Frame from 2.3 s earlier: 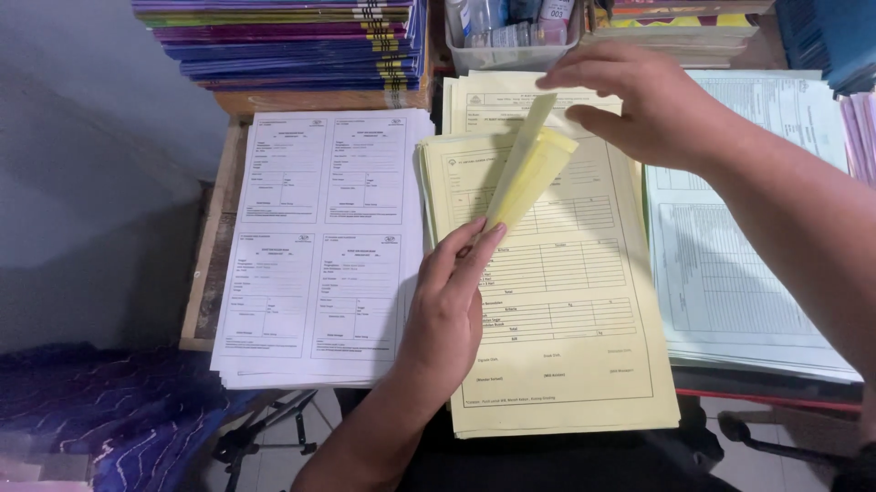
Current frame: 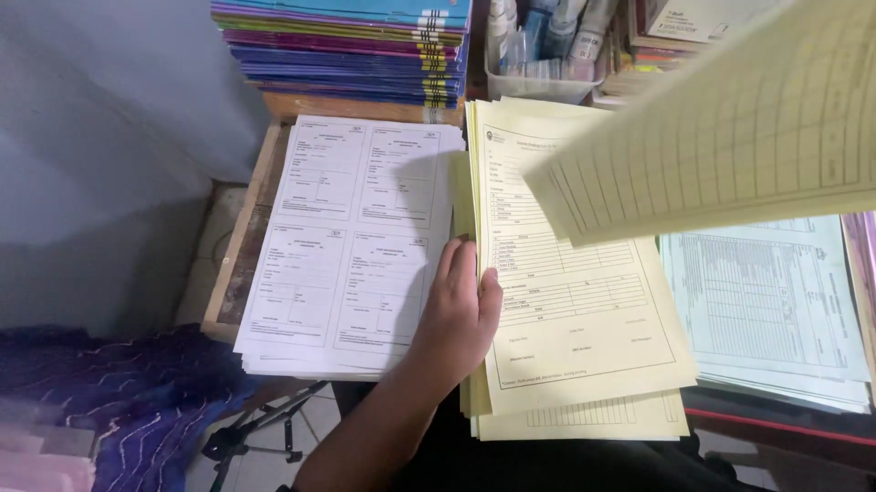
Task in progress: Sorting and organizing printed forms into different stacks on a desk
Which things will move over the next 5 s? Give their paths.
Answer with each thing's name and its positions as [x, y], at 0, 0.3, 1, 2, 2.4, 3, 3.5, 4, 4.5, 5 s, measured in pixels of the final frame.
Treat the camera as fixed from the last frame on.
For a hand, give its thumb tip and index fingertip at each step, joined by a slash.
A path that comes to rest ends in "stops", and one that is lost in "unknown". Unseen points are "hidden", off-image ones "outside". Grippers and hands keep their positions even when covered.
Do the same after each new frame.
bundle of yellow forms: [575, 280] [537, 235] [571, 269] [605, 254] [576, 190] [568, 238] [606, 232] [662, 161] [653, 180] [647, 172]
yellow form with black bar: hidden [729, 269] [577, 243] hidden hidden [574, 246] [620, 246] [662, 161] [652, 187] [647, 179]
left hand: [486, 269]/[485, 253] [482, 263]/[483, 253] [502, 273]/[485, 264] [504, 284]/[533, 244] [503, 281]/[511, 241] [511, 286]/[488, 219] [525, 286]/[508, 204] [566, 167]/[537, 73] [563, 157]/[509, 78] [574, 157]/[464, 61]

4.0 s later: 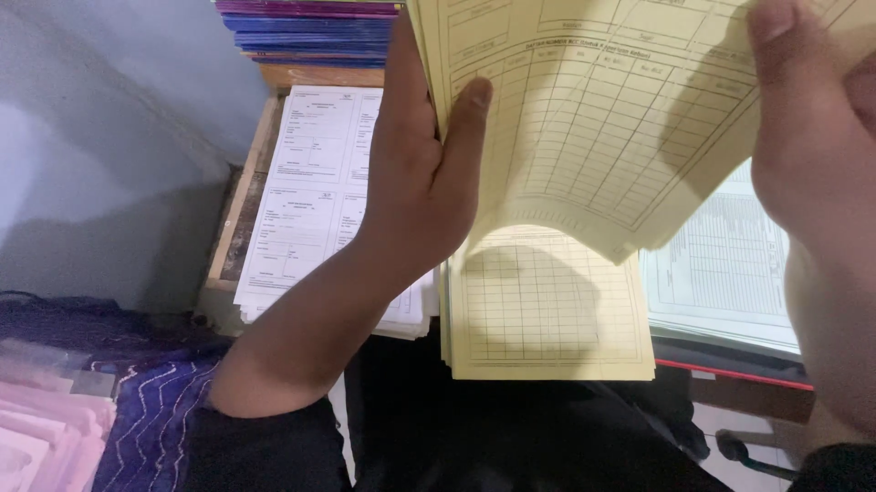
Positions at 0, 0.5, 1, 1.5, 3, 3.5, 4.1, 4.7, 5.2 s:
bundle of yellow forms: [595, 82] [593, 105] [594, 101] [577, 100] [540, 235] [542, 235] [542, 244] [542, 235] [552, 238]
yellow form with black bar: [595, 82] [593, 112] [593, 108] [577, 100] [540, 235] [542, 235] [542, 244] [542, 235] [552, 238]
left hand: [482, 79]/outside [487, 74]/outside [511, 83]/outside [474, 126]/[457, 60] [447, 230]/[408, 181] [540, 342]/[541, 348] [526, 379]/[564, 312] [514, 355]/[547, 313] [538, 394]/[545, 309]
right hand: outside [734, 35]/[806, 5] [736, 29]/[807, 37] [681, 74]/[715, 40] [610, 211]/[628, 186] [690, 299]/[684, 274] [710, 338]/[704, 339] [676, 256]/[627, 252] [593, 238]/[585, 202]

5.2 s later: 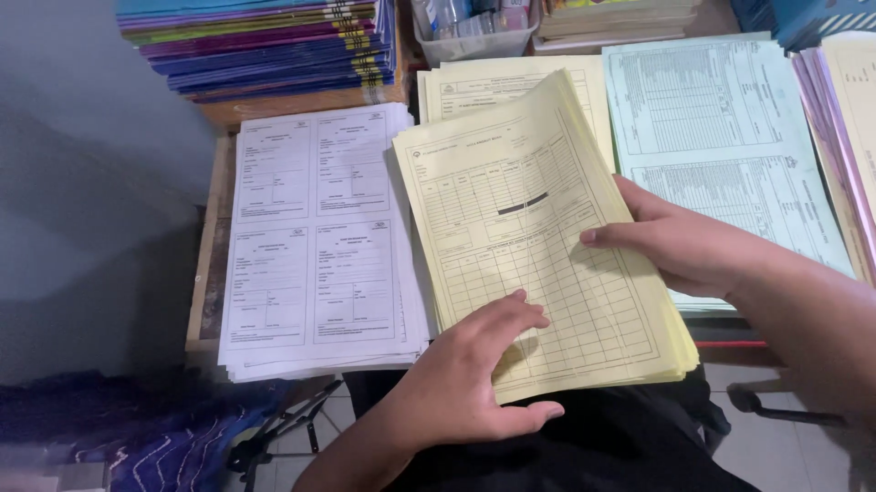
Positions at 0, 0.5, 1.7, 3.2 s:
bundle of yellow forms: [541, 239] [546, 225] [365, 292] [298, 242]
yellow form with black bar: [541, 239] [546, 225] [365, 292] [298, 242]
left hand: [558, 416]/[549, 321] [467, 303]/[417, 251] [302, 313]/[289, 242] [246, 250]/[229, 216]
right hand: [585, 237]/[569, 199] [621, 247]/[603, 186] [458, 300]/[449, 230] [483, 277]/[444, 261]

